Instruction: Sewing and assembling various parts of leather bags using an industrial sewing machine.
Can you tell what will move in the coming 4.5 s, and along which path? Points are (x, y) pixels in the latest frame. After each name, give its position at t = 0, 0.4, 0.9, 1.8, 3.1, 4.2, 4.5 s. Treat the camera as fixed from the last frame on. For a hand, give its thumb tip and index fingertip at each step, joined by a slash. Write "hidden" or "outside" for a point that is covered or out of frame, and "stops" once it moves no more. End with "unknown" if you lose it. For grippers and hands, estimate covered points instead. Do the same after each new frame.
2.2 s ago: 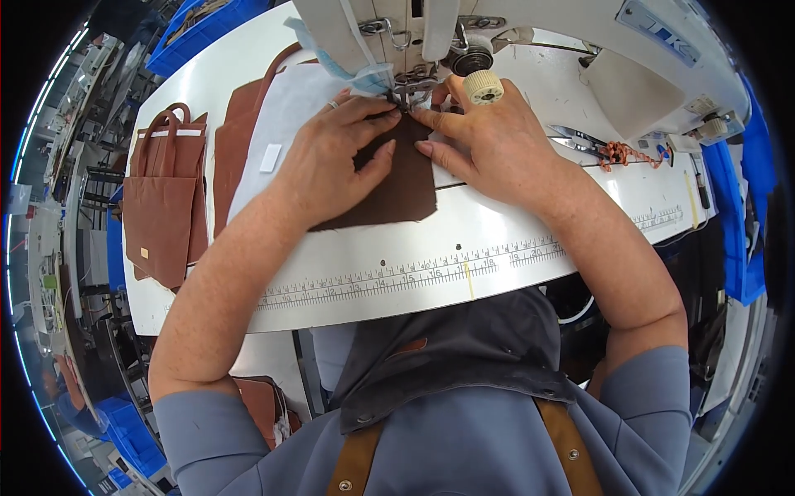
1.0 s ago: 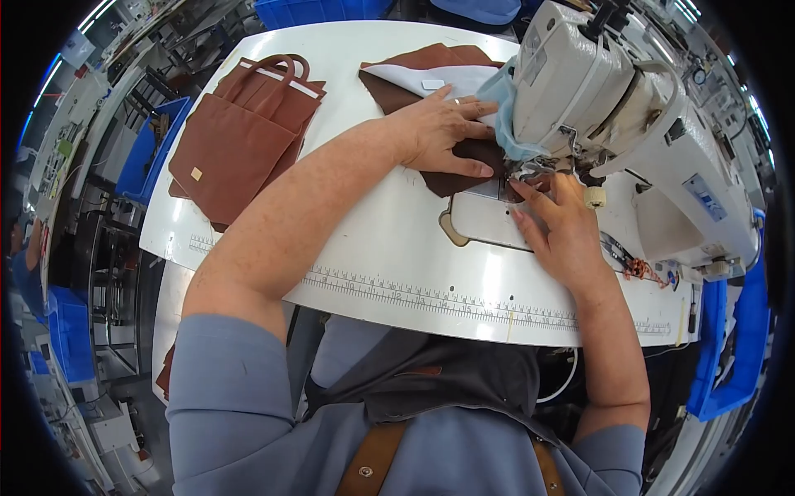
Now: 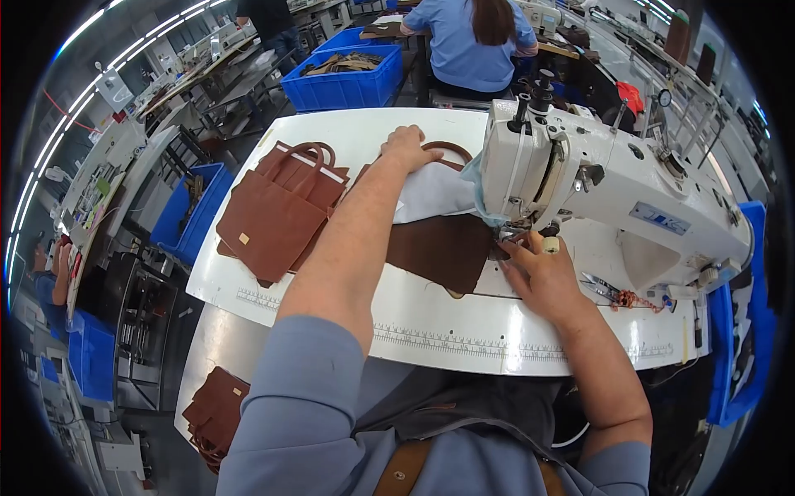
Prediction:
brown leather bag panel with handle and white lining: (426, 213) (400, 215) (203, 408) (226, 405) (278, 429) stops
brown leather bag panel with handle and white lining: (276, 217) (276, 217) (276, 217) (276, 217) (289, 226) (418, 347) (448, 363)
left hand: (436, 148)/(424, 139) (424, 114)/(409, 105) (151, 300)/(166, 307) (209, 412)/(198, 427) (303, 149)/(304, 161) (510, 419)/(493, 402) (479, 321)/(474, 291)
right hand: (507, 268)/(505, 244) (508, 272)/(507, 250) (531, 239)/(522, 222) (539, 238)/(530, 222) (329, 215)/(319, 185) (450, 283)/(451, 255) (481, 294)/(484, 282)

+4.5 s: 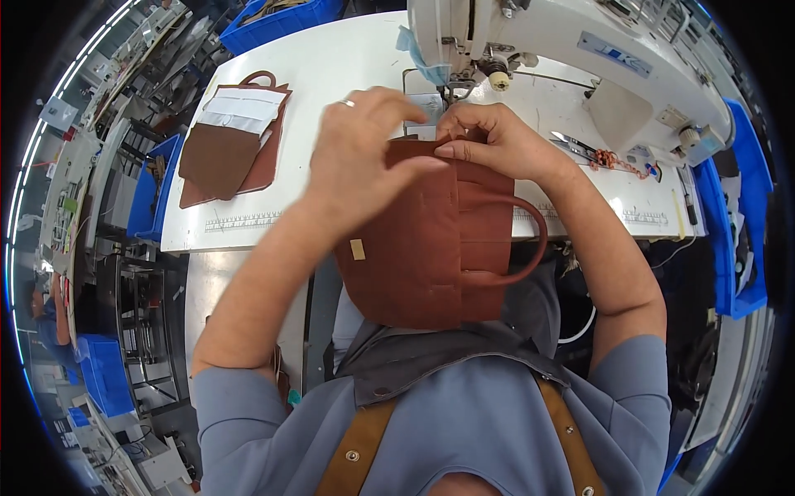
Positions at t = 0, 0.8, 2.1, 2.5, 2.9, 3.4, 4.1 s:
brown leather bag panel with handle and white lining: (422, 236) (415, 259) (420, 260) (431, 227) (437, 218) (442, 197) (439, 199)
left hand: (440, 170)/(425, 137) (428, 200)/(419, 172) (409, 206)/(394, 208) (428, 162)/(417, 133) (439, 129)/(430, 123) (435, 112)/(430, 110) (435, 107)/(429, 105)
right hand: (441, 155)/(441, 143) (447, 215)/(471, 186) (463, 203)/(476, 199) (459, 163)/(466, 166) (470, 133)/(471, 129) (471, 124)/(452, 116) (474, 124)/(459, 116)

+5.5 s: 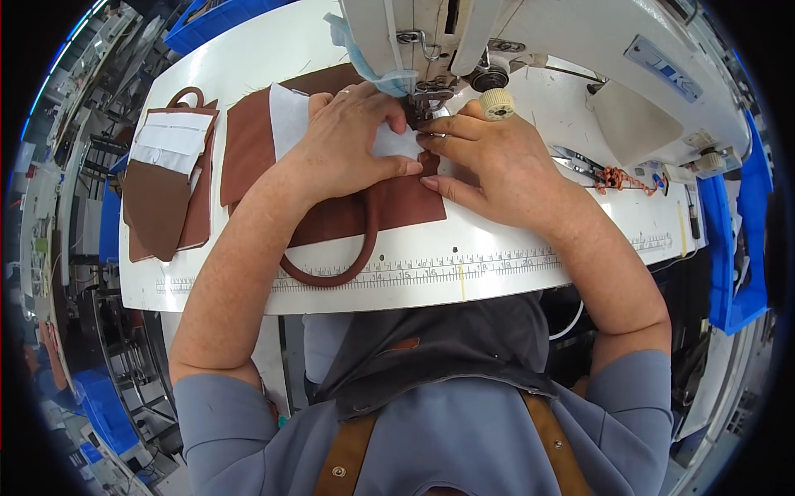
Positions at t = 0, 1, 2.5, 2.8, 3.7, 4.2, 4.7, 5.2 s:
brown leather bag panel with handle and white lining: (335, 167) (333, 155) (329, 147) (331, 146) (329, 139) (325, 130) (320, 130) (305, 169)
left hand: (408, 174)/(395, 118) (385, 181)/(402, 155) (399, 135)/(404, 127) (402, 143)/(407, 134) (397, 132)/(402, 124) (404, 132)/(403, 126) (407, 138)/(408, 135) (401, 170)/(398, 163)
right hand: (437, 180)/(434, 149) (433, 173)/(430, 153) (446, 152)/(439, 137) (446, 151)/(437, 135) (496, 77)/(467, 95) (502, 70)/(480, 99) (495, 71)/(477, 101) (474, 96)/(475, 121)

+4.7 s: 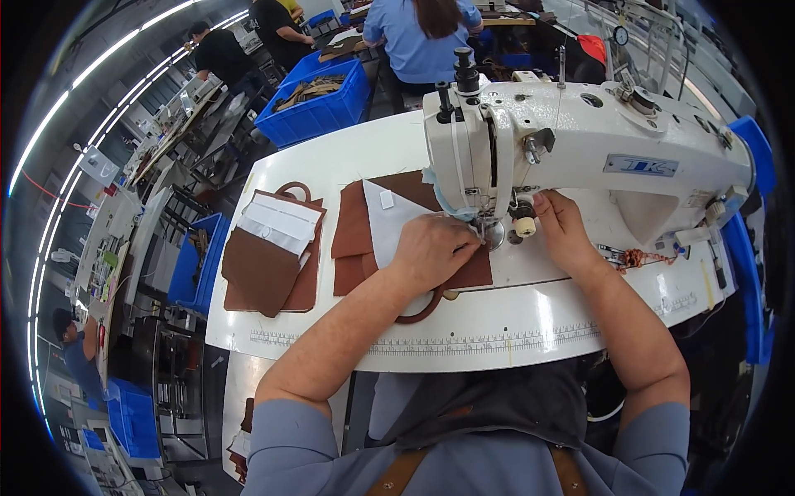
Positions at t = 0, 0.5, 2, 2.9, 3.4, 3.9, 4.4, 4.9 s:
brown leather bag panel with handle and white lining: (407, 238) (396, 267) (419, 349) (406, 333) (431, 352) (438, 359) (439, 379) (440, 394)
left hand: (473, 247)/(473, 244) (468, 272)/(465, 266) (356, 371)/(340, 329) (471, 383)/(457, 365) (410, 305)/(398, 271) (455, 303)/(433, 290) (425, 332)/(407, 332) (418, 353)/(397, 358)
right hand: (532, 191)/(522, 214) (518, 213)/(522, 230) (482, 277)/(453, 288) (458, 281)/(447, 278) (464, 309)/(473, 293) (471, 313)/(479, 286) (464, 339)/(470, 332) (467, 358)/(478, 350)

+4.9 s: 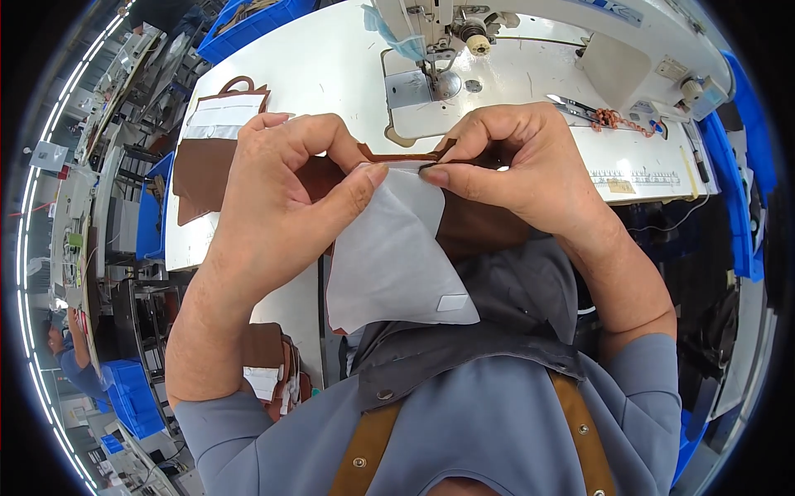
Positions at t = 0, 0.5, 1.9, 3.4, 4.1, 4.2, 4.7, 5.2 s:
brown leather bag panel with handle and white lining: (404, 229) (403, 228) (360, 184) (378, 174) (380, 140) (379, 139) (376, 134) (375, 131)
left hand: (370, 178)/(345, 187) (387, 176)/(370, 178) (432, 171)/(430, 146) (414, 139)/(423, 111) (419, 101)/(424, 83) stops
right hand: (431, 178)/(443, 172) (434, 183)/(461, 183) (468, 178)/(450, 150) (461, 162)/(449, 139) (459, 132)/(447, 108) (460, 131)/(447, 107) (452, 133)/(444, 108) (452, 134)/(446, 109)

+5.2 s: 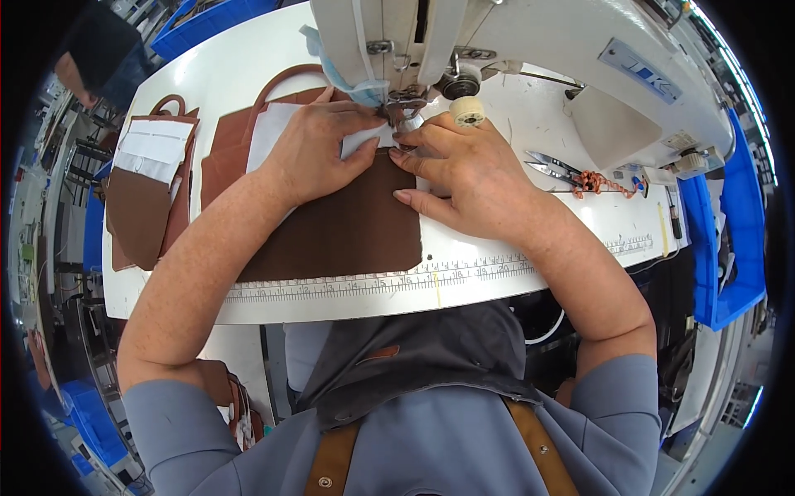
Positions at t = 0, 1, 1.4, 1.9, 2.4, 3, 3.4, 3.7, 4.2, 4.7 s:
brown leather bag panel with handle and white lining: (317, 186) (310, 172) (305, 158) (301, 147) (307, 131) (327, 85) (324, 83) (324, 75) (305, 78) (266, 147)
left hand: (371, 144)/(382, 123) (378, 187)/(379, 150) (380, 168)/(379, 140) (381, 165)/(383, 138) (368, 160)/(372, 137) (383, 161)/(385, 152) (378, 151)/(383, 144) (372, 146)/(376, 122) (363, 101)/(368, 78) (340, 104)/(327, 102)
right hand: (409, 195)/(404, 161) (399, 179)/(399, 153) (402, 172)/(409, 141) (407, 171)/(413, 134) (411, 175)/(412, 142) (415, 182)/(406, 149) (413, 179)/(406, 146) (411, 178)/(408, 144) (403, 177)/(402, 145) (415, 172)/(412, 145)

